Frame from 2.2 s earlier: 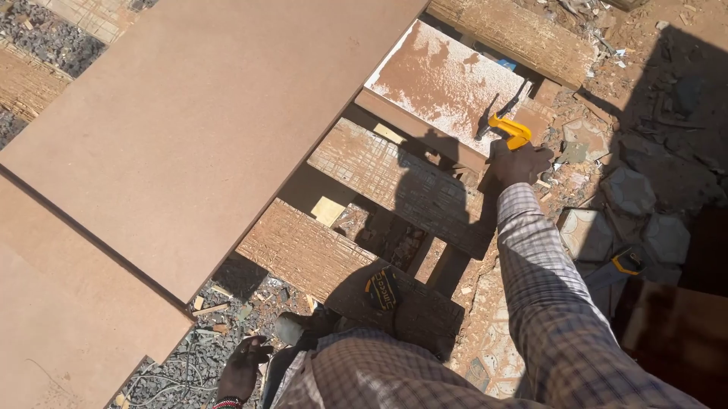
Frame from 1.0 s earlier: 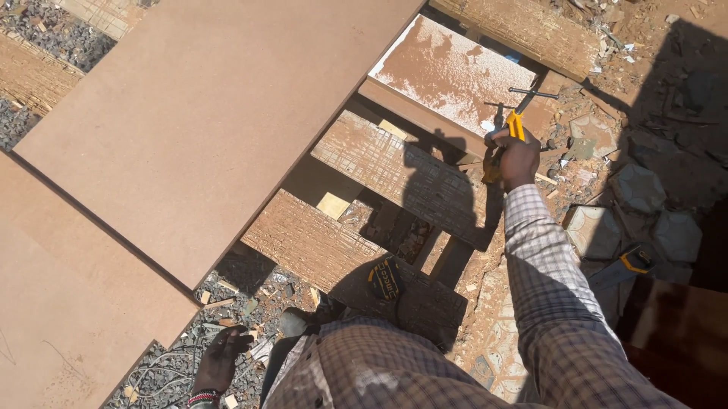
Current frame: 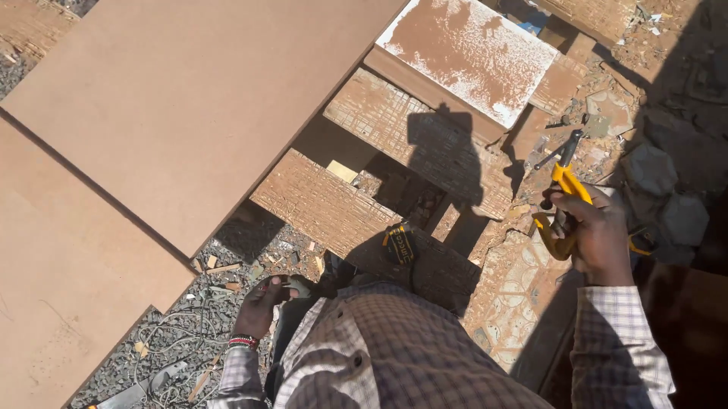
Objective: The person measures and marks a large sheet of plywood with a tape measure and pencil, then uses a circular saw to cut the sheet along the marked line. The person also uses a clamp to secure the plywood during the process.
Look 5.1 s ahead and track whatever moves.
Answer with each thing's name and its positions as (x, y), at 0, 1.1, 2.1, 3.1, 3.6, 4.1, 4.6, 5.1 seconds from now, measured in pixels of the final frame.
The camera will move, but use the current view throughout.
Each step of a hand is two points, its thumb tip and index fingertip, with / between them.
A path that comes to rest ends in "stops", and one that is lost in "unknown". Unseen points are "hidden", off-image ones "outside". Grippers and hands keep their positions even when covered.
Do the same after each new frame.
yellow C-clamp: (565, 195) (320, 215) (313, 203) (320, 199) (324, 197) (331, 201) stops
red pencil: hidden (235, 239) (246, 221) (295, 192) (210, 199) (200, 192) stops
left hand: (276, 277)/(294, 286) (296, 249)/(243, 200) (297, 226)/(249, 182) (289, 195)/(290, 200) (214, 185)/(218, 183) (268, 201)/(211, 153) (280, 203)/(215, 150) (276, 201)/(210, 150)
right hand: (557, 196)/(555, 187) (325, 224)/(319, 228) (305, 222)/(303, 219) (316, 210)/(315, 211) (306, 216)/(305, 217) (265, 149)/(263, 126) (235, 151)/(230, 117) (237, 149)/(232, 116)

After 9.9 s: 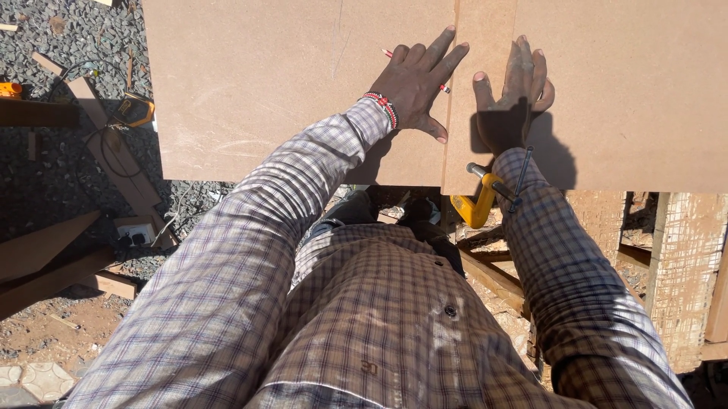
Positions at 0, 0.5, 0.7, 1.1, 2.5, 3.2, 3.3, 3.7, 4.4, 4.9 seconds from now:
yellow C-clamp: (481, 200) (481, 200) (479, 192) (481, 186) (471, 183) (474, 174) (475, 171) outside stops
red pencil: (415, 72) (431, 179) (445, 221) (459, 216) (455, 216) (460, 207) (462, 201) (387, 194) (317, 183) (308, 182)
left hand: (446, 151)/(463, 46) (458, 188)/(469, 151) (438, 202)/(474, 183) (455, 214)/(462, 201) (458, 225)/(458, 197) (460, 209)/(454, 193) (454, 205)/(454, 198) (402, 192)/(405, 181) (320, 184)/(323, 178) (312, 177)/(316, 171)
right hand: (479, 73)/(512, 43) (565, 138)/(559, 99) (534, 188)/(500, 156) (503, 183)/(560, 196) (492, 179)/(530, 209) (490, 136)/(505, 133) (499, 131)/(506, 132) (490, 189)/(473, 132) outside outside

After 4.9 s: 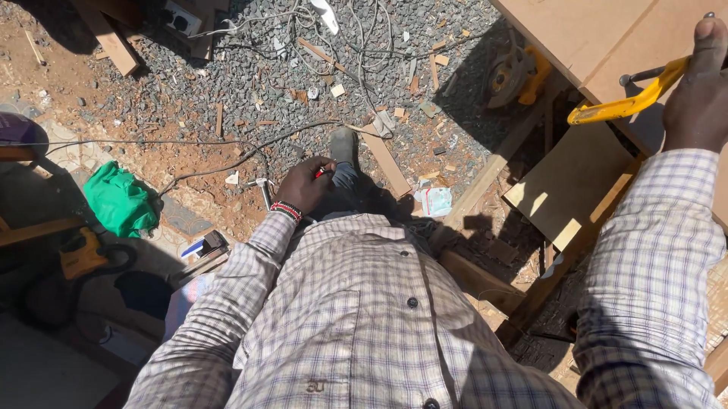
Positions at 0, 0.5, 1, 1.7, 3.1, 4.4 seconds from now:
orange circular saw: (518, 75) (518, 75) (518, 75) (518, 75) (353, 104) (376, 118)
red pencil: (322, 172) (327, 142) (356, 176) (370, 205) (348, 160) hidden
left hand: (329, 171)/(335, 168) (335, 133)/(340, 138) (361, 158)/(378, 171) (375, 191)/(384, 195) (357, 149)/(368, 153) (237, 132)/(252, 133)
right hand: (706, 24)/(709, 27) (706, 247)/(715, 238) (436, 148)/(441, 147) (427, 147)/(435, 147) (336, 128)/(338, 122) (349, 117)/(371, 114)

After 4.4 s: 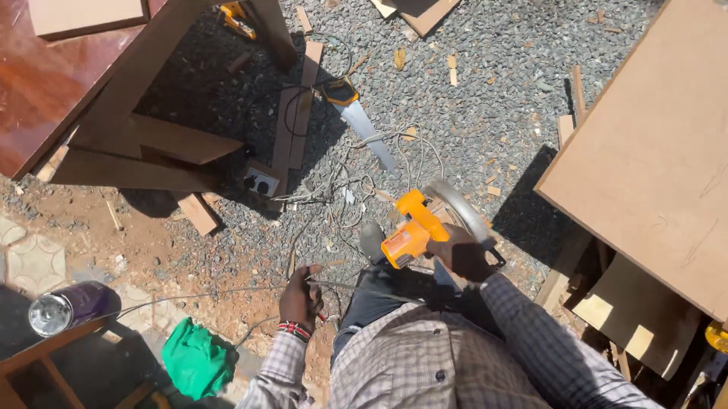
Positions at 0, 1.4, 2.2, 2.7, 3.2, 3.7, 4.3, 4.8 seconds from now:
orange circular saw: (432, 227) (554, 268) (619, 287) (613, 272) (601, 265) (591, 265) (617, 256) (665, 242)
red pencil: hidden (561, 197) (573, 204) outside (641, 178) (574, 175) (551, 168) (532, 162)
left hand: (305, 272)/(318, 268) (570, 213)/(566, 194) (565, 218)/(579, 202) outside/(718, 271) (634, 190)/(644, 180) (556, 192)/(607, 166) (502, 214)/(536, 187) (527, 238)/(555, 215)
right hand: (420, 241)/(434, 230) (530, 300)/(542, 302) (592, 322)/(616, 298) (607, 305)/(618, 287) (597, 288)/(630, 274) (577, 288)/(603, 269) (601, 294)/(621, 264) (658, 257)/(705, 239)

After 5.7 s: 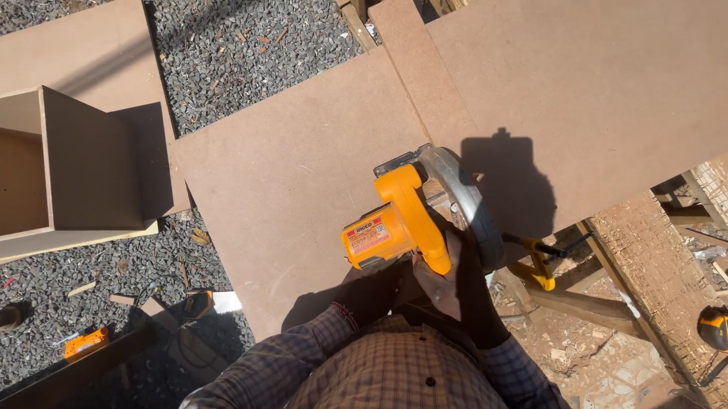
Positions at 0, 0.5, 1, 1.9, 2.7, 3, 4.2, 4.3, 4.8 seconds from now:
orange circular saw: (419, 216) (376, 177) (370, 149) (372, 115) (366, 79) (365, 65) (354, 189) (364, 226) (424, 271)
brown plywood panel: (293, 182) (293, 182) (293, 182) (285, 210) (290, 229) (298, 230) (297, 278) (286, 277) (264, 273)
left hand: (399, 282)/(403, 261) (358, 272)/(359, 253) (366, 281)/(372, 260) (201, 251)/(219, 292) (208, 293)/(198, 267) (216, 295)/(204, 265) (255, 282)/(250, 301) (261, 280)/(261, 297) (258, 277)/(268, 286)
right hand: (410, 254)/(427, 238) (341, 210)/(359, 187) (326, 195)/(354, 143) (347, 154)/(357, 103) (345, 109)/(347, 79) (342, 92)/(341, 63) (351, 196)/(355, 190) (356, 240)/(360, 225) (402, 289)/(409, 271)

